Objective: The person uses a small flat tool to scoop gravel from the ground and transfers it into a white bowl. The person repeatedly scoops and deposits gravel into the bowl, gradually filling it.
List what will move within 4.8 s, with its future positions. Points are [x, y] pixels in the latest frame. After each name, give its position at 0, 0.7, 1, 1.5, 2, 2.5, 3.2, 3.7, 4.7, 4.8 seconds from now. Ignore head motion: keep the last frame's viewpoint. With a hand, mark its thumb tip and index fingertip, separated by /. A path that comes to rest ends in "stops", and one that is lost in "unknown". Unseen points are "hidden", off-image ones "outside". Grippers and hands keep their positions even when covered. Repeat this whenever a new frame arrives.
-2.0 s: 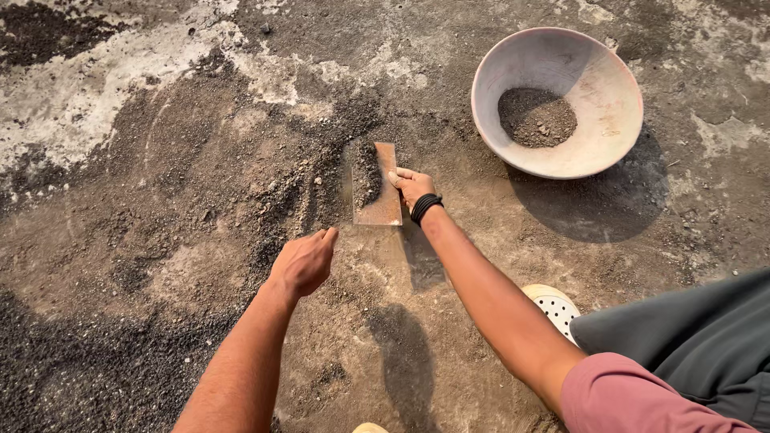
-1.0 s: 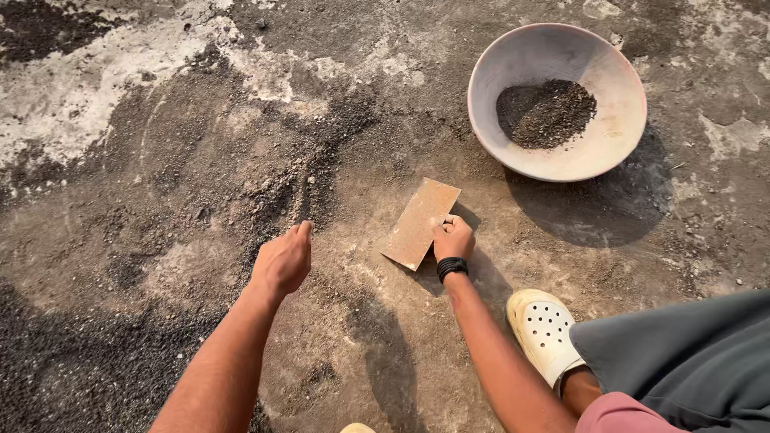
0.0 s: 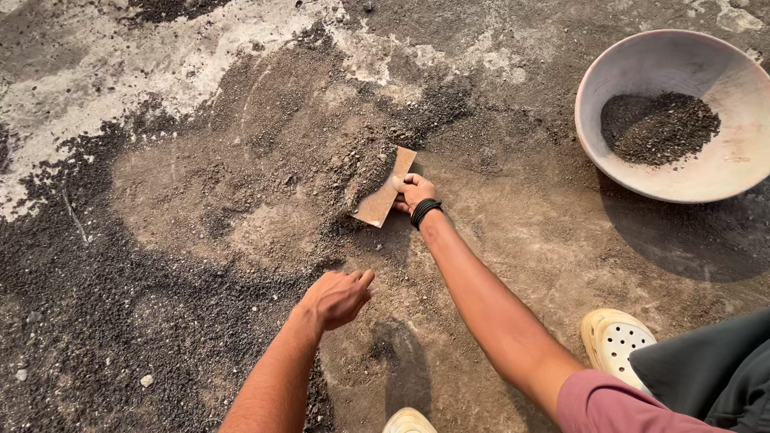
flat rectangular metal scraper: [381, 188] [541, 168] [547, 236] [568, 185] [558, 165] [485, 229] [478, 212] [403, 251] [383, 157] [359, 175]
white bowl: [676, 117] [676, 117] [676, 117] [676, 117] [676, 116] [560, 154] [556, 150] stops
left hand: [375, 294]/[359, 288] [411, 276]/[397, 273] [403, 278]/[391, 273] [397, 269]/[389, 276] [404, 269]/[391, 279] [404, 268]/[390, 278] [409, 270]/[393, 279] [336, 187]/[340, 185] [302, 167]/[302, 176] [295, 161]/[293, 165]
right hand: [389, 173]/[395, 175] [566, 174]/[569, 176] [571, 237]/[571, 241] [623, 197]/[609, 190] [602, 171]/[600, 176] [521, 223]/[524, 219] [522, 224]/[529, 212] [423, 240]/[427, 253] [384, 157]/[374, 140] [374, 179]/[361, 168]

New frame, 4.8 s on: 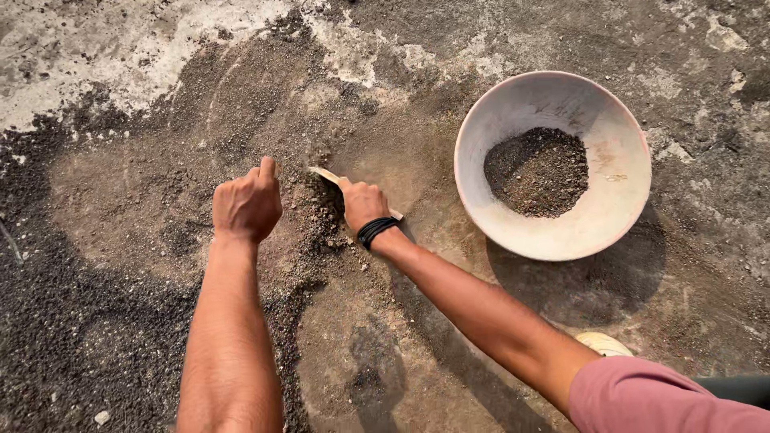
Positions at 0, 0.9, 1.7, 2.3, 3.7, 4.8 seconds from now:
flat rectangular metal scraper: [340, 183] [405, 224] [344, 207] [391, 253] [413, 178] [359, 137]
left hand: [271, 171]/[269, 175] [242, 243]/[248, 244] [259, 275]/[262, 274] [268, 240]/[268, 251] [262, 237]/[249, 245] [291, 281]/[304, 272]
right hand: [357, 187]/[343, 174] [414, 218]/[420, 217] [350, 196]/[352, 192] [409, 247]/[410, 247] [434, 187]/[438, 193] [364, 127]/[360, 98]

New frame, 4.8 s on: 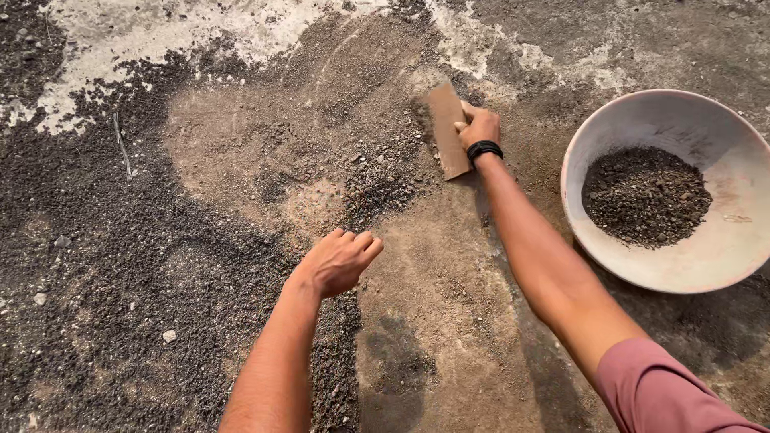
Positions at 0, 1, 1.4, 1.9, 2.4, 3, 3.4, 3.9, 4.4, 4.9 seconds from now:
flat rectangular metal scraper: [446, 130] [362, 237] [533, 167] [595, 250] [661, 231] [661, 183] [453, 239] [363, 227] [300, 239] outside
white bowl: [669, 191] [669, 191] [669, 191] [669, 191] [649, 189] [473, 254] outside outside outside outside
left hand: [357, 253]/[370, 249] [317, 200]/[336, 175] [363, 197]/[390, 184] [534, 216]/[533, 200] [549, 217]/[535, 211] [377, 328]/[377, 319] outside unknown
right hand: [454, 121]/[457, 92] [367, 224]/[366, 205] [544, 186]/[544, 174] [618, 266]/[627, 266] [656, 248]/[666, 255] [690, 201]/[695, 200] [469, 231]/[472, 223] [362, 223]/[372, 216] [311, 230]/[315, 229] outside

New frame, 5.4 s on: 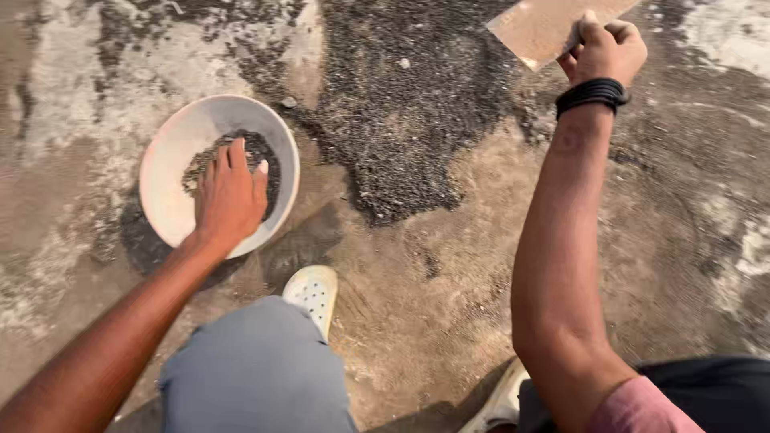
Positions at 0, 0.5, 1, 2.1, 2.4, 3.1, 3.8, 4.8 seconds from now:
flat rectangular metal scraper: [556, 22] [487, 197] [452, 232] [339, 161] [442, 209] [432, 238] [405, 171] [379, 169]
left hand: [263, 169]/[238, 147] [437, 129]/[440, 122] [366, 153]/[369, 155] [266, 82]/[279, 59] [313, 97]/[318, 79] [478, 134]/[487, 122] [300, 113]/[291, 99] [290, 68]/[288, 55]
right hand: [577, 15]/[581, 19] [501, 194]/[510, 194] [458, 233]/[461, 242] [348, 173]/[356, 180] [448, 216]/[454, 224] [403, 246]/[405, 257] [409, 158]/[409, 167] [381, 185]/[384, 186]

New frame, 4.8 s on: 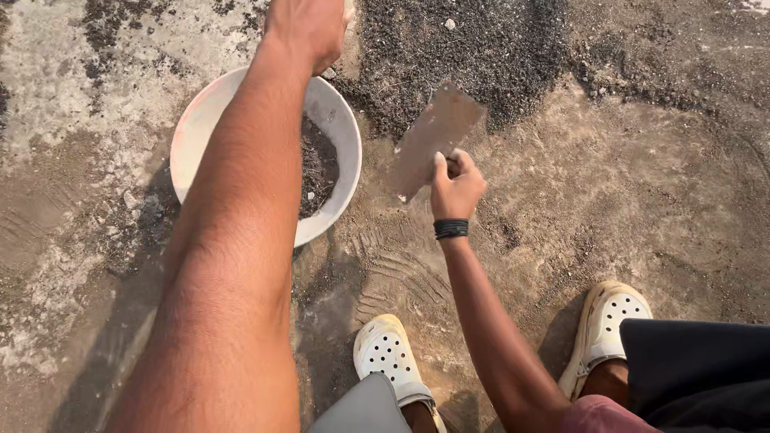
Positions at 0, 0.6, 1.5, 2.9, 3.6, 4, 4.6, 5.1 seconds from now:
flat rectangular metal scraper: [436, 140] [421, 185] [477, 82] [518, 169] [499, 108] [488, 73] [453, 163] [479, 153]
white bowl: [266, 160] [266, 160] [266, 160] [266, 160] [266, 160] [266, 160] [281, 162] [268, 164]
left hand: [345, 27]/[341, 12] [376, 43]/[380, 31] [346, 46]/[352, 37] [427, 104]/[412, 101] [405, 106]/[412, 96] [320, 81]/[326, 47] [228, 144]/[200, 111] [248, 140]/[209, 93]
right hand: [439, 157]/[441, 158] [422, 187]/[423, 195] [480, 77]/[483, 89] [527, 165]/[528, 173] [511, 91]/[514, 102] [497, 70]/[499, 81] [467, 160]/[469, 171] [496, 154]/[498, 163]

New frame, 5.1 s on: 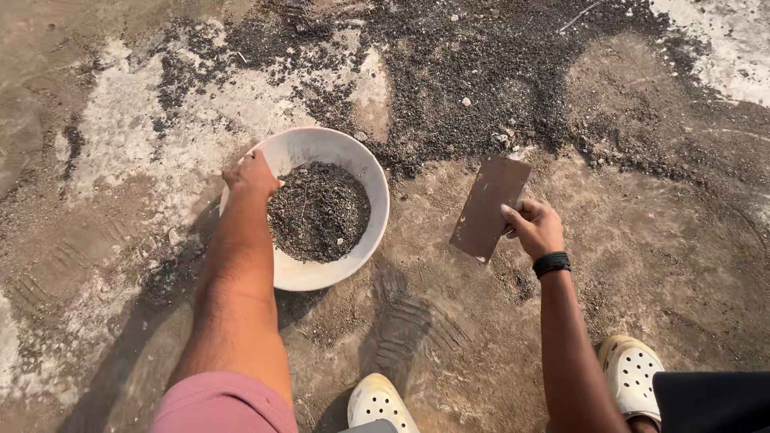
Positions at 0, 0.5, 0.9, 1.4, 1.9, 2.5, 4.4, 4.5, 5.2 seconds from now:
flat rectangular metal scraper: [491, 208] [455, 270] [437, 260] [401, 200] [417, 159] [429, 141] [469, 154] [473, 153] [442, 157]
white bowl: [304, 208] [298, 213] [258, 227] [211, 240] [214, 239] [219, 239] hidden [209, 235] [370, 220]
left hand: [282, 187]/[253, 147] [295, 150]/[280, 127] [184, 206]/[172, 203] [148, 228]/[106, 220] [179, 221]/[152, 213] [185, 238]/[166, 229] unknown
right hand: [507, 210]/[508, 219] [473, 266]/[475, 276] [447, 265]/[453, 272] [404, 202]/[406, 209] [420, 152]/[423, 156] [433, 139]/[438, 149] [477, 143]/[480, 149] [479, 139]/[481, 145] [446, 175]/[452, 181]

